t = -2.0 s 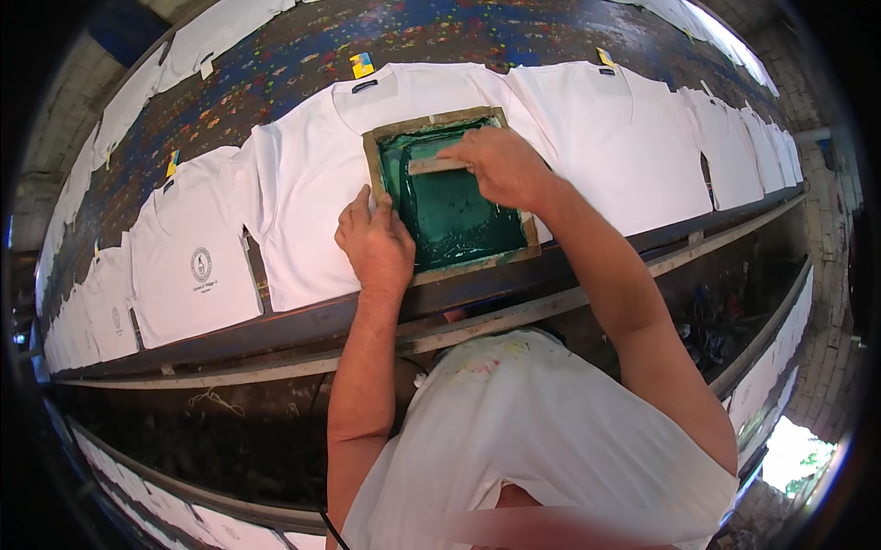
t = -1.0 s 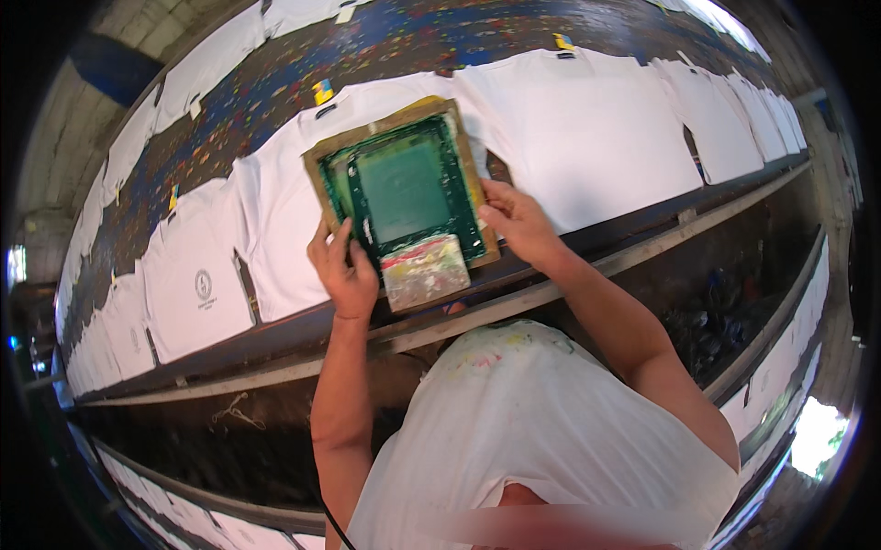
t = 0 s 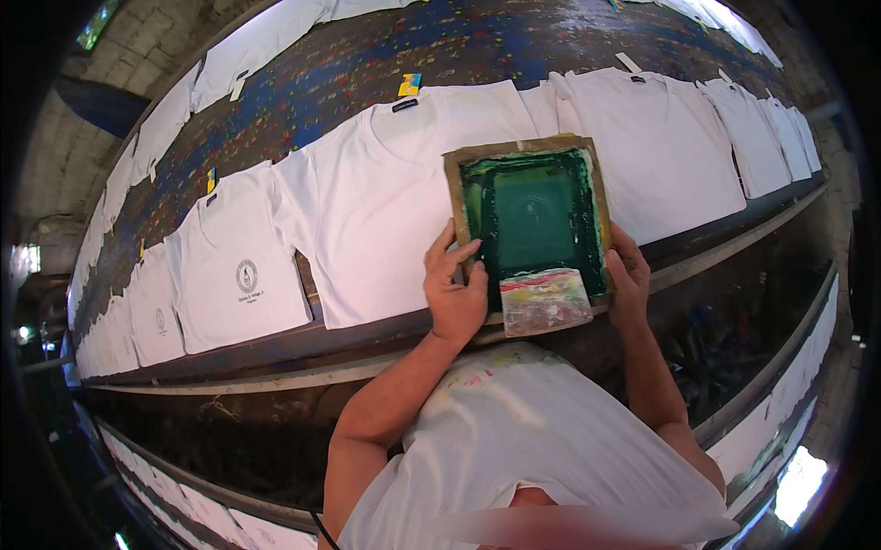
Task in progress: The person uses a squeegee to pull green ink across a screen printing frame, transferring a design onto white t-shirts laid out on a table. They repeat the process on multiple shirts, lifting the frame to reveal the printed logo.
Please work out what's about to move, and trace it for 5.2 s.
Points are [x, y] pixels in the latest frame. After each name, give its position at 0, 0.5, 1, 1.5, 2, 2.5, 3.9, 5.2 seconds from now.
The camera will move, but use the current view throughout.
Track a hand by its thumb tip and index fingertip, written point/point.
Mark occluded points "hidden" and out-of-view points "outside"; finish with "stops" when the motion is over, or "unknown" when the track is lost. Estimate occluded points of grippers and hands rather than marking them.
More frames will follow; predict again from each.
wooden screen printing frame with green mesh: [530, 224] [491, 211] stops
paint-stained squeegee: [545, 302] [513, 285] [512, 288] [510, 287] [507, 266] [500, 199] [498, 229] [508, 279]
left hand: [477, 267]/[477, 244] [445, 260]/[442, 242] [443, 264]/[438, 247] [440, 261]/[437, 245] [447, 248]/[441, 230] [437, 244]/[427, 215] [426, 243]/[430, 222] [435, 247]/[428, 216]
right hand: [608, 252]/[608, 222] [564, 239]/[570, 204] [559, 247]/[569, 209] [562, 239]/[567, 210] [541, 279]/[522, 260] [526, 195]/[504, 185] [531, 237]/[500, 226] [530, 300]/[512, 276]

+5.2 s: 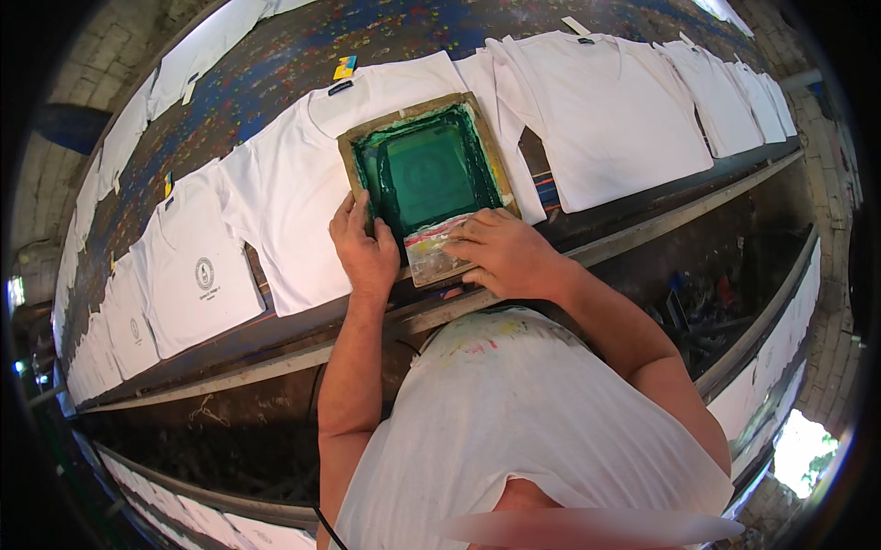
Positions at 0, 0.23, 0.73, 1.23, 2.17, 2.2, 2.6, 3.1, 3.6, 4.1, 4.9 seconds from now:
wooden screen printing frame with green mesh: [428, 180] [428, 179] [498, 146] [679, 145] [649, 134] [649, 133] [646, 130] [638, 133] [644, 130] stops
paint-stained squeegee: [445, 249] [451, 252] [529, 236] [697, 197] [676, 184] [677, 185] [673, 182] [679, 177] [669, 166] [677, 122] [648, 124]
left hand: [376, 223]/[365, 194] [374, 230]/[373, 199] [429, 202]/[423, 179] [654, 164]/[659, 142] [627, 162]/[629, 148] [627, 162]/[629, 148] [618, 160]/[620, 153] [616, 156]/[610, 138] [612, 148]/[610, 117] [618, 151]/[610, 122] [615, 155]/[608, 123]
right hand: [473, 269]/[449, 245] [504, 200]/[507, 157] [565, 180]/[566, 142] [715, 166]/[708, 153] [683, 160]/[682, 137] [683, 161]/[682, 137] [682, 159]/[682, 133] [693, 164]/[696, 142] [681, 176]/[672, 161] [680, 134]/[682, 131] [658, 139]/[650, 122]

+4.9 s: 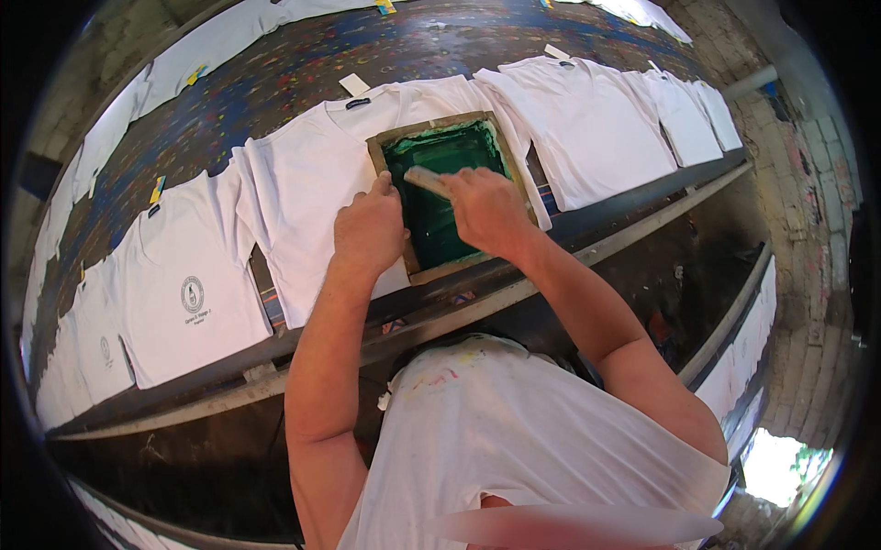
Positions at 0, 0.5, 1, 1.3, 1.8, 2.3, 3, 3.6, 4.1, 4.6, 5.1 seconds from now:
wooden screen printing frame with green mesh: [449, 194] [444, 195] [445, 195] [451, 191] [450, 195] [450, 190] [487, 165] [647, 160] [623, 140] [621, 141] [615, 144]
paint-stained squeegee: [438, 184] [454, 191] [468, 225] [460, 184] [461, 204] [477, 249] [521, 244] [670, 202] [653, 183] [653, 184] [660, 178]
left hand: [398, 234]/[390, 194] [386, 239]/[381, 199] [389, 241]/[383, 201] [391, 236]/[385, 196] [390, 240]/[385, 195] [398, 228]/[387, 198] [429, 223]/[428, 203] [627, 183]/[629, 166] [605, 168]/[606, 155] [604, 171]/[603, 161] [600, 169]/[601, 163]
right hand: [459, 200]/[445, 181] [481, 186]/[457, 179] [496, 233]/[463, 224] [486, 180]/[458, 176] [493, 206]/[460, 199] [499, 269]/[476, 245] [550, 196]/[544, 162] [681, 177]/[674, 162] [658, 164]/[654, 143] [656, 167]/[655, 145] [671, 166]/[671, 146]

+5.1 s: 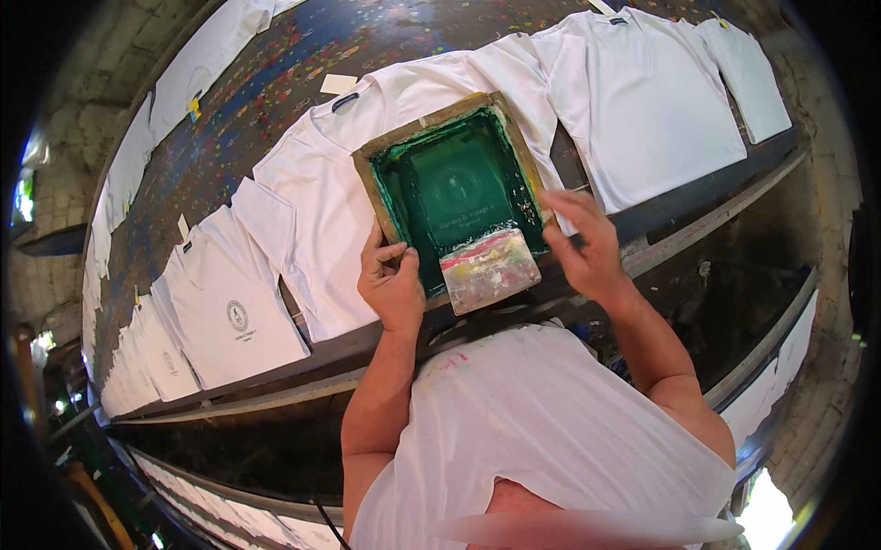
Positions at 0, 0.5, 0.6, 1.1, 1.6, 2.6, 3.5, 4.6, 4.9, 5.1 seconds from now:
wooden screen printing frame with green mesh: [453, 195] [455, 190] [456, 188] [454, 188] [458, 197] [454, 195] [459, 194] [452, 191] [563, 147] [657, 132]
paint-stained squeegee: [489, 271] [475, 255] [474, 253] [474, 217] [437, 164] [460, 221] [454, 202] [495, 282] [601, 245] [684, 210]
left hand: [408, 251]/[403, 246] [411, 236]/[409, 237] [414, 236]/[412, 235] [414, 232]/[394, 206] [394, 245]/[393, 217] [389, 243]/[392, 219] [399, 236]/[391, 213] [397, 253]/[395, 235] [490, 207]/[487, 188] [613, 168]/[611, 148]
right hand: [543, 232]/[541, 197] [510, 263]/[486, 250] [516, 255]/[489, 242] [507, 211]/[486, 201] [478, 159]/[448, 153] [500, 224]/[466, 218] [501, 195]/[462, 192] [539, 218]/[535, 173] [636, 179]/[631, 137] [707, 163]/[700, 135]

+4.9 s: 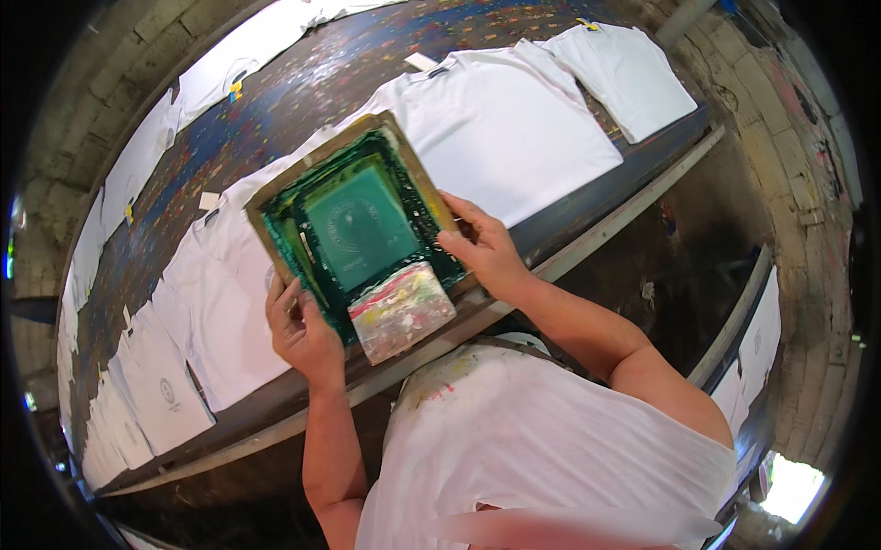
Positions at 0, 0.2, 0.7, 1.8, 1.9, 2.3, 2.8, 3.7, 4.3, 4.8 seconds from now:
wooden screen printing frame with green mesh: [355, 228] [471, 179] [560, 151] [525, 150] [524, 150] [519, 156] [519, 152] [516, 162] [520, 159] [524, 157]
paint-stained squeegee: [401, 312] [514, 250] [597, 207] [568, 201] [567, 202] [566, 199] [555, 186] [505, 131] [550, 178] [549, 175]
left hand: [304, 294]/[296, 279] [421, 232]/[412, 213] [529, 194]/[531, 172] [494, 204]/[493, 192] [494, 204]/[492, 192] [490, 199]/[489, 189] [489, 190]/[490, 186] [476, 194]/[470, 172] [479, 193]/[475, 171] [486, 191]/[481, 170]
right hand: [439, 237]/[436, 195] [547, 189]/[541, 161] [624, 164]/[615, 146] [585, 174]/[583, 139] [584, 175]/[583, 139] [593, 162]/[590, 133] [583, 190]/[568, 177] [534, 128]/[516, 121] [574, 167]/[557, 164] [575, 176]/[555, 170]

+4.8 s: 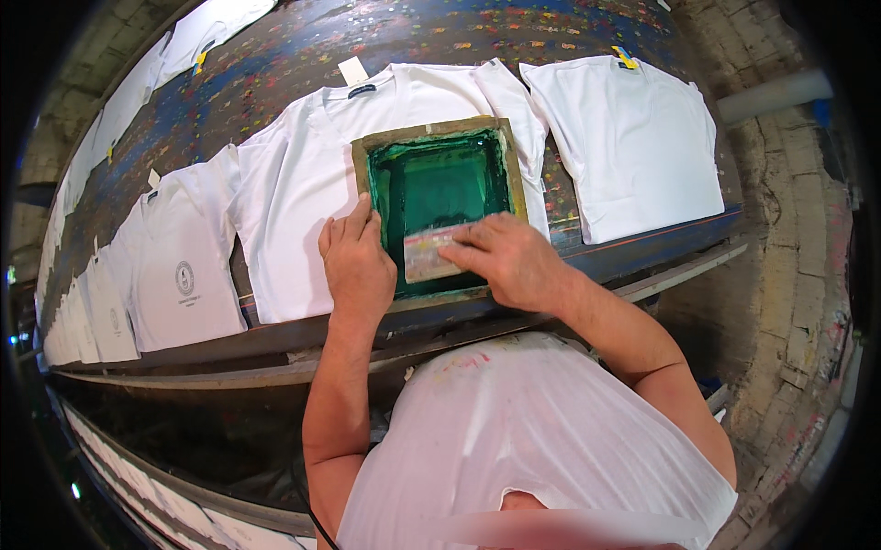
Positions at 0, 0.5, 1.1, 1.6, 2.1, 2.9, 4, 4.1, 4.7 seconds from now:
wooden screen printing frame with green mesh: [439, 210] [441, 212] [438, 206] [438, 202] [489, 193] [695, 191] [671, 174] [674, 173] [664, 169]
paint-stained squeegee: [445, 252] [433, 160] [446, 274] [453, 287] [493, 287] [702, 247] [679, 231] [681, 230] [677, 213]
left hand: [371, 244]/[375, 216] [372, 246]/[372, 217] [372, 241]/[368, 211] [373, 254]/[385, 229] [401, 237]/[402, 218] [672, 214]/[682, 198] [644, 202]/[649, 191] [645, 201]/[650, 192] [639, 196]/[643, 192]
right hand: [482, 263]/[448, 251] [470, 163]/[441, 148] [479, 286]/[451, 271] [531, 247]/[550, 204] [560, 238]/[568, 193] [727, 221]/[723, 205] [701, 206]/[703, 184] [705, 206]/[709, 183] [703, 222]/[699, 207]

